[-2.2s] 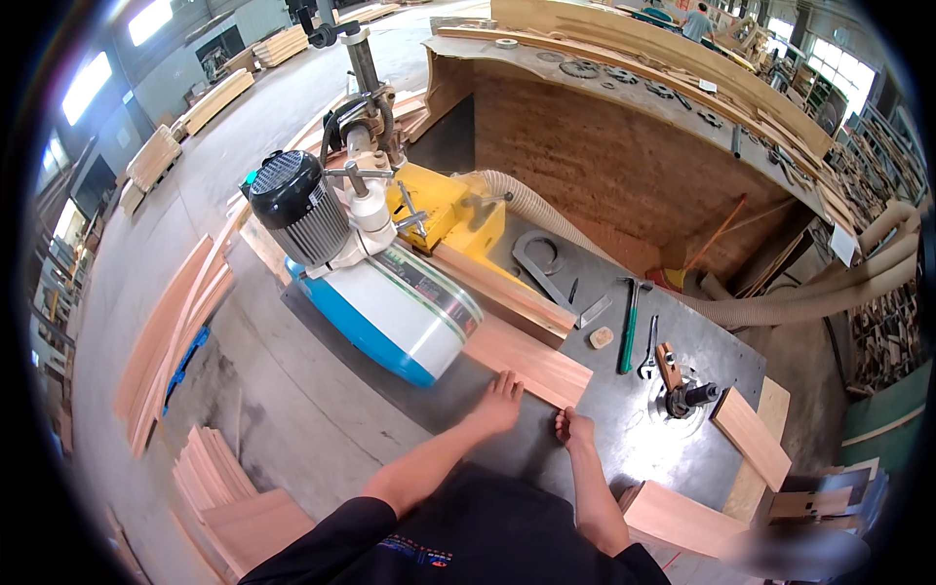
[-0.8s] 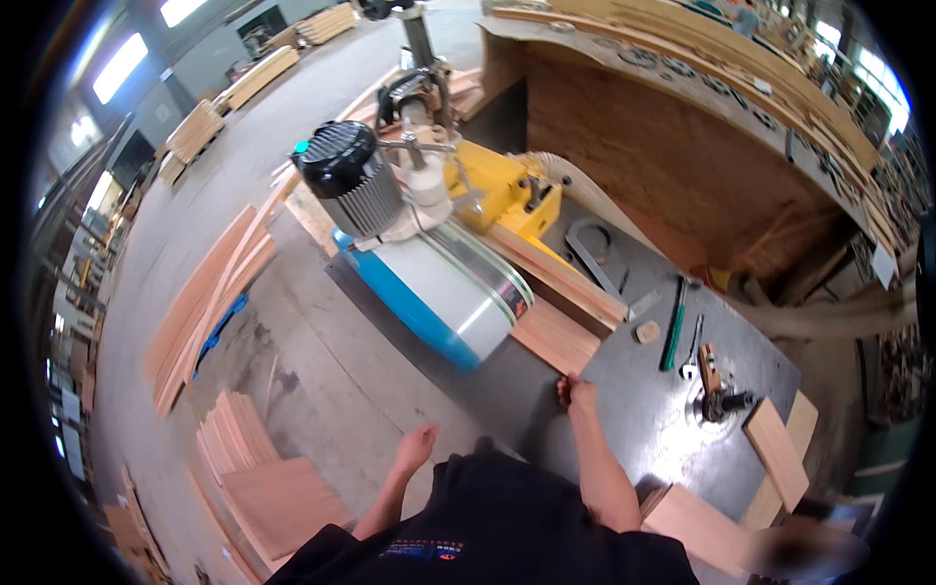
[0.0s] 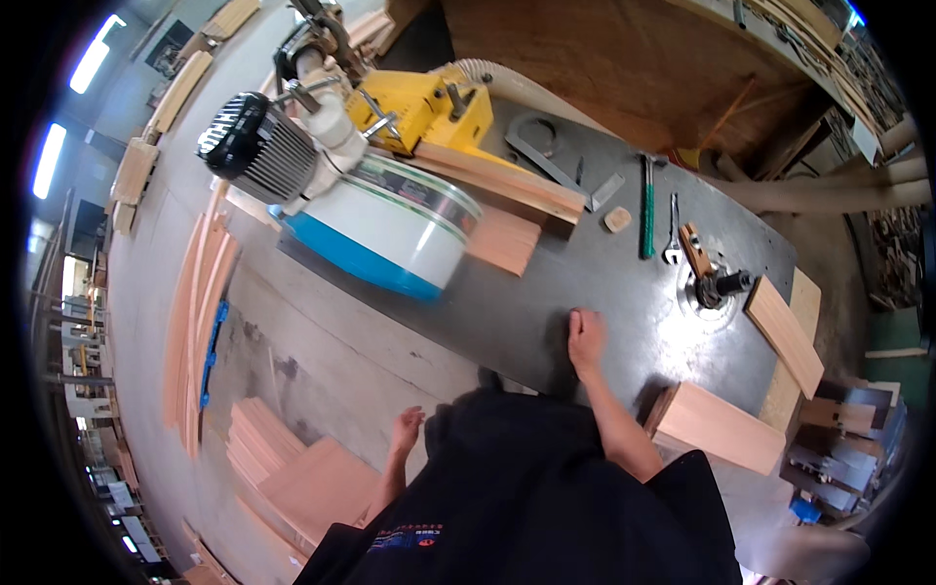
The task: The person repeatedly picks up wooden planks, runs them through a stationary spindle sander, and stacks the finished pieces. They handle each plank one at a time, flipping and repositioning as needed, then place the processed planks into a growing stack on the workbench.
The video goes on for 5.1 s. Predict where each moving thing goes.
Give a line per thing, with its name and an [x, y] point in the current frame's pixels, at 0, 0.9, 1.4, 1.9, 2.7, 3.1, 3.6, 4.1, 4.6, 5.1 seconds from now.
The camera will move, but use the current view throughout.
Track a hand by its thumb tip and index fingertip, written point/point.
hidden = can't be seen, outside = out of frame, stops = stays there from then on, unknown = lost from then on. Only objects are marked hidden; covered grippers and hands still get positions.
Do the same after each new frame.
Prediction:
left hand: [420, 413]/[424, 409] [420, 458]/[422, 453] [447, 508]/[450, 505] [354, 435]/[356, 430] [305, 417]/[308, 417] [261, 364]/[265, 363] [225, 272]/[228, 267] [231, 239]/[236, 235] [234, 210]/[240, 206] [235, 200]/[241, 196]
right hand: [575, 313]/[578, 313] [512, 324]/[517, 294] [417, 384]/[403, 357] [425, 354]/[423, 348] [277, 314]/[284, 312] [266, 285]/[272, 283] [273, 262]/[281, 261] [294, 202]/[289, 210] [320, 194]/[309, 202] [318, 190]/[312, 194]

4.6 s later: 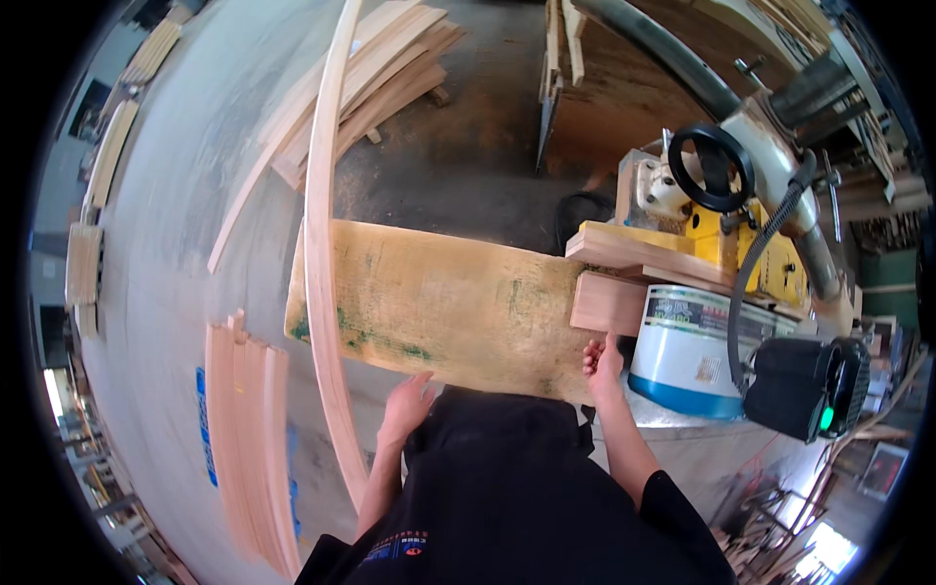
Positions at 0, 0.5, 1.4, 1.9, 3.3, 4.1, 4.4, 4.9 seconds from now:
pinkish wooden plank: [608, 304] [608, 304] [587, 295] [574, 292] [546, 292] [482, 374] [480, 402] [641, 480]
left hand: [431, 389]/[428, 375] [418, 371]/[417, 355] [429, 373]/[428, 358] [427, 374]/[426, 359] [430, 373]/[428, 358] [442, 373]/[474, 374] [450, 377]/[468, 380] [644, 462]/[637, 480]
right hand: [610, 331]/[593, 344] [600, 324]/[590, 332] [591, 336]/[609, 311] [598, 338]/[611, 284] [563, 331]/[560, 276] [507, 407]/[536, 388] [506, 458]/[529, 443] [633, 569]/[641, 565]

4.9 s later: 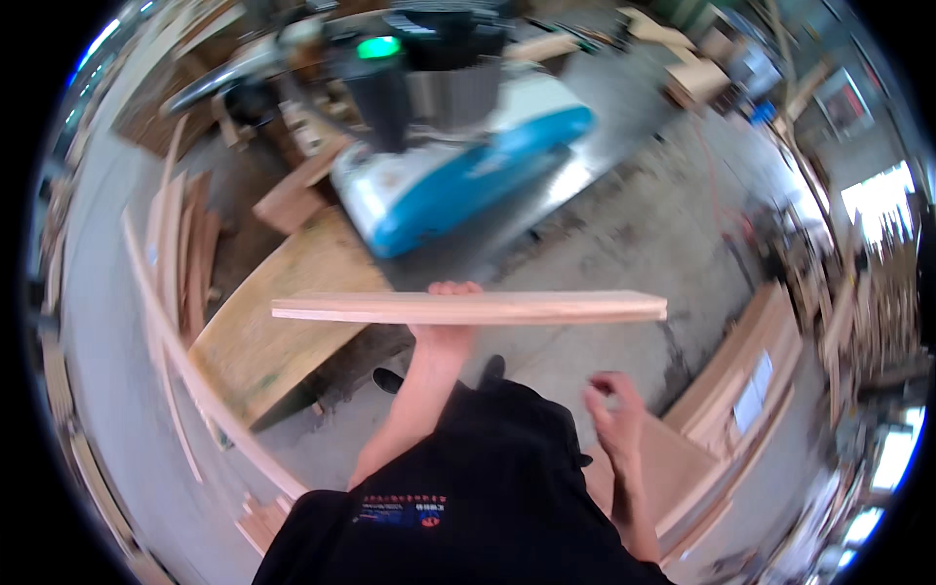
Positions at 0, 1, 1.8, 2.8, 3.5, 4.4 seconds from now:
pinkish wooden plank: [468, 307] [740, 199] [734, 129] [700, 79] [697, 81] [717, 60]
tan wooden plank: [658, 31] [658, 31] [658, 31] [658, 31] [663, 34] [697, 92]
left hand: [419, 288]/[428, 307] [717, 157]/[719, 160] [690, 112]/[673, 120] [678, 86]/[666, 90] [683, 86]/[663, 85] [723, 107]/[697, 100]
right hand: [587, 394]/[596, 382] [746, 228]/[732, 225] [757, 139]/[747, 141] [716, 64]/[718, 70] [677, 45]/[656, 29] [729, 47]/[718, 27]

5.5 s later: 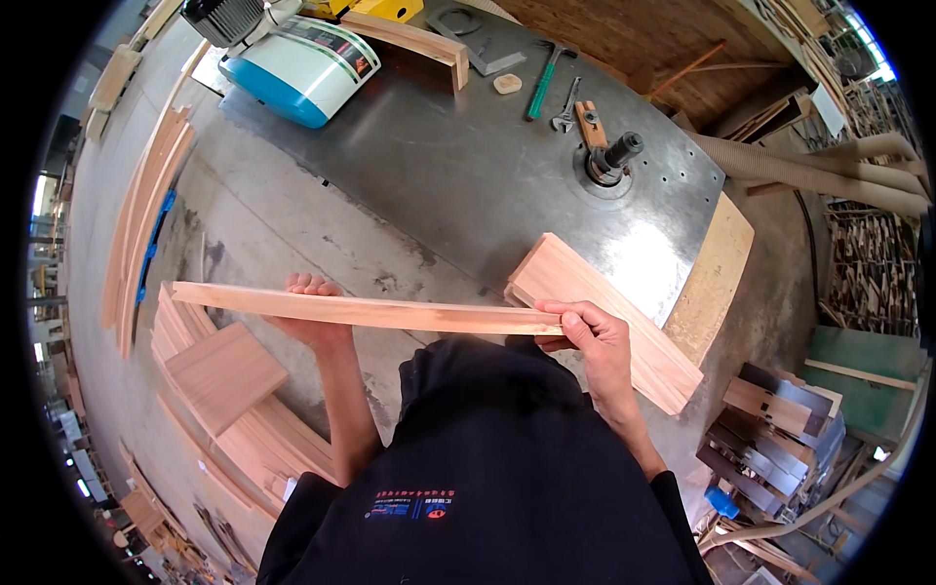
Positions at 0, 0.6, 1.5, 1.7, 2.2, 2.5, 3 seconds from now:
tan wooden plank: [369, 310] [340, 283] [401, 233] [394, 261] [378, 267] [372, 294] [311, 311]
left hand: [263, 305]/[292, 293] [264, 299]/[298, 273] [284, 202]/[262, 155] [215, 208]/[221, 161] [284, 300]/[333, 223] [294, 287]/[341, 247] [261, 307]/[295, 288]
right hand: [567, 313]/[549, 308] [560, 301]/[547, 302] [528, 254]/[515, 272] [529, 275]/[510, 294] [485, 285]/[481, 306] [439, 289]/[445, 313] [431, 342]/[442, 314]

